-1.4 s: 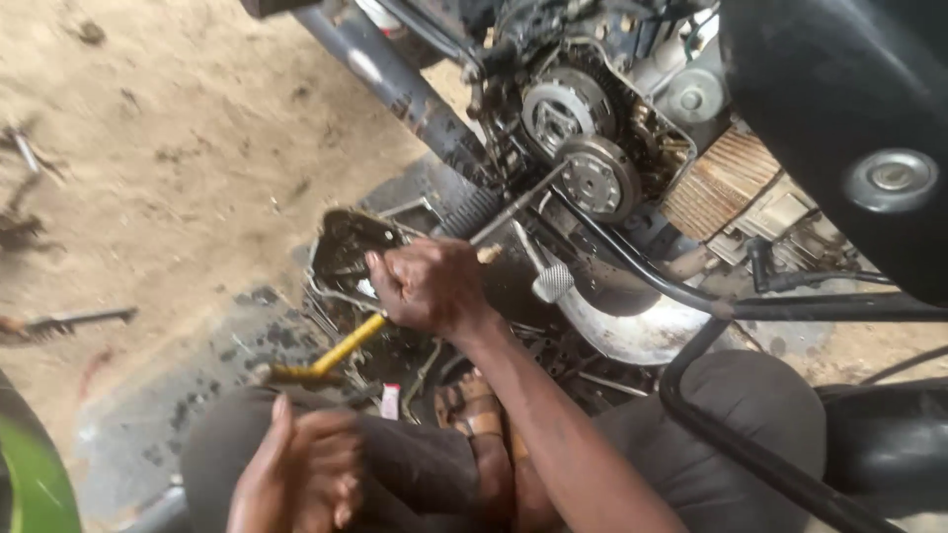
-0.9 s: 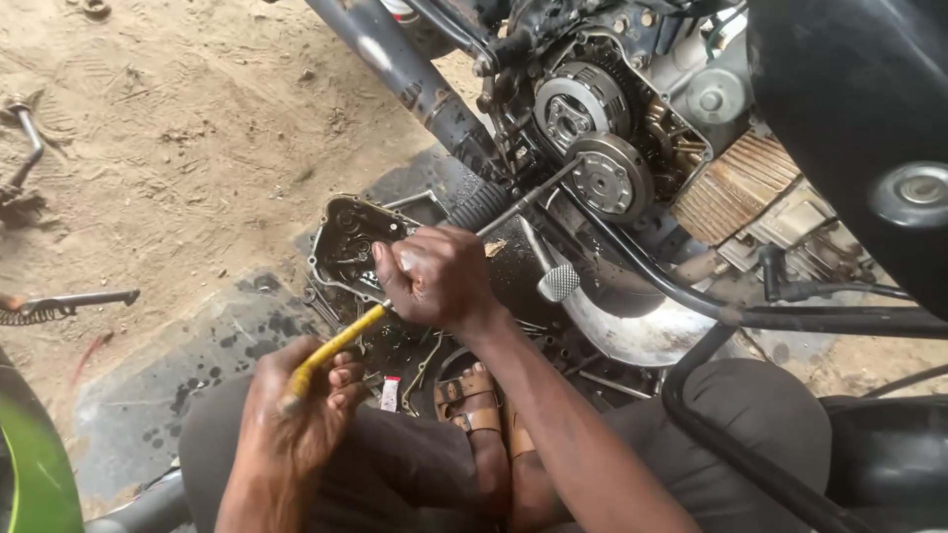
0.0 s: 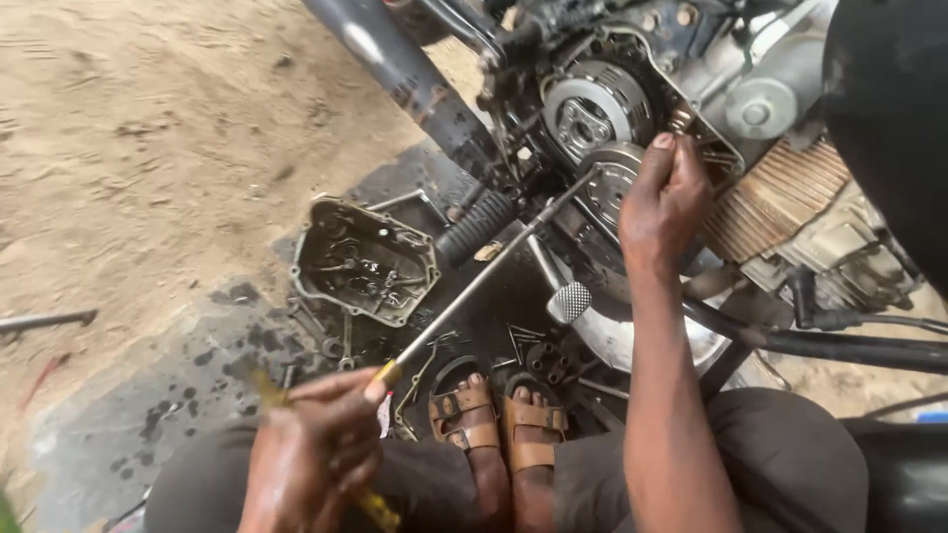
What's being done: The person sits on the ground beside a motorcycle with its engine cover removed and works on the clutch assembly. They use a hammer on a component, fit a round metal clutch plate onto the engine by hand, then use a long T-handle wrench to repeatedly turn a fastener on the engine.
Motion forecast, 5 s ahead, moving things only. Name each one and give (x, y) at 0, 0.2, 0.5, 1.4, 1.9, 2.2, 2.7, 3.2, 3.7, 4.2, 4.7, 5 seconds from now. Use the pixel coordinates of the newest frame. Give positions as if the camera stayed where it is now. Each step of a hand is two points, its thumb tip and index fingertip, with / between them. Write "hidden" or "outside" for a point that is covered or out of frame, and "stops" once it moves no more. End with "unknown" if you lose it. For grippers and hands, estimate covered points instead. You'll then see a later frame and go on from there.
long T-handle wrench with yellow handle: (444, 315) (446, 315) (444, 314) (456, 336) (458, 333) (457, 326) (448, 319) (450, 318) (464, 335) (466, 326) (442, 307) (449, 329)
left hand: (369, 382)/(389, 376) (373, 391)/(380, 389) (377, 402)/(378, 385) (388, 412)/(400, 396) (393, 407)/(406, 394) (392, 409)/(385, 373) (350, 481)/(341, 427) (319, 484)/(335, 446) (284, 465)/(309, 457) (342, 427)/(368, 426) (342, 388)/(349, 409) (340, 414)/(343, 423)
right hand: (667, 134)/(651, 171) (660, 130)/(643, 168) (658, 125)/(645, 163) (560, 216)/(548, 222) (561, 213)/(551, 214) (486, 283)/(459, 290) (439, 334)/(415, 351) (465, 315)/(443, 336) (476, 307)/(456, 328) (474, 310)/(458, 326) (682, 175)/(655, 185) (660, 151)/(628, 167)

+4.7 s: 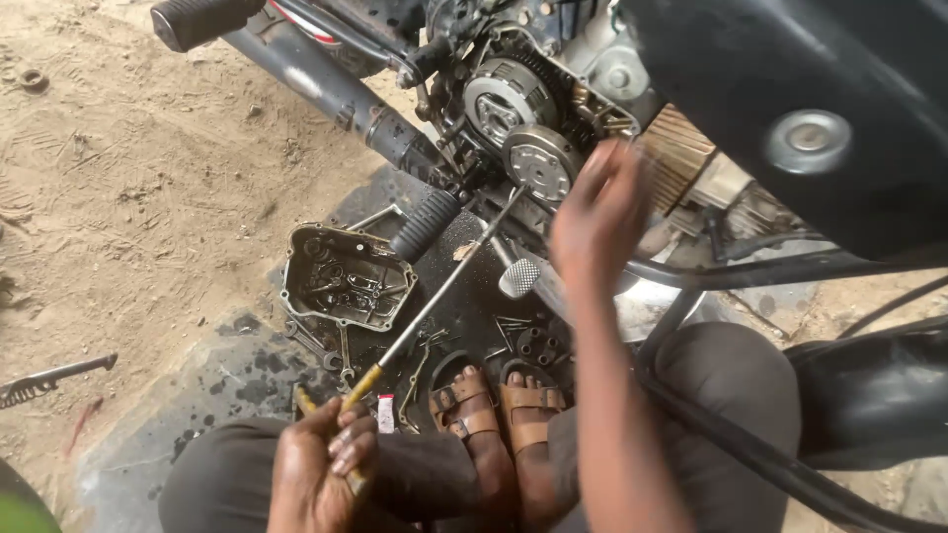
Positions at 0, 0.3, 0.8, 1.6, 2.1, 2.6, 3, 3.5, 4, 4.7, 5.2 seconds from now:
long T-handle wrench with yellow handle: (418, 318) (432, 339) (419, 326) (435, 339) (424, 335) (453, 360) (455, 355) (459, 355) (459, 354) (455, 349) (447, 339)
left hand: (338, 402)/(345, 418) (343, 428)/(346, 435) (325, 407)/(329, 419) (360, 412)/(367, 421) (357, 394)/(366, 404) (381, 447)/(394, 438) (384, 439)/(398, 429) (386, 441)/(399, 436) (384, 434)/(392, 437) (388, 425)/(395, 429) (361, 414)/(360, 427)
right hand: (580, 165)/(566, 178) (568, 149)/(549, 167) (556, 146)/(546, 165) (553, 144)/(546, 176) (560, 145)/(557, 170) (578, 210)/(577, 195) (578, 214)/(572, 197) (580, 211)/(569, 198) (579, 211)/(574, 202) (585, 194)/(578, 203) (587, 199)/(577, 196)

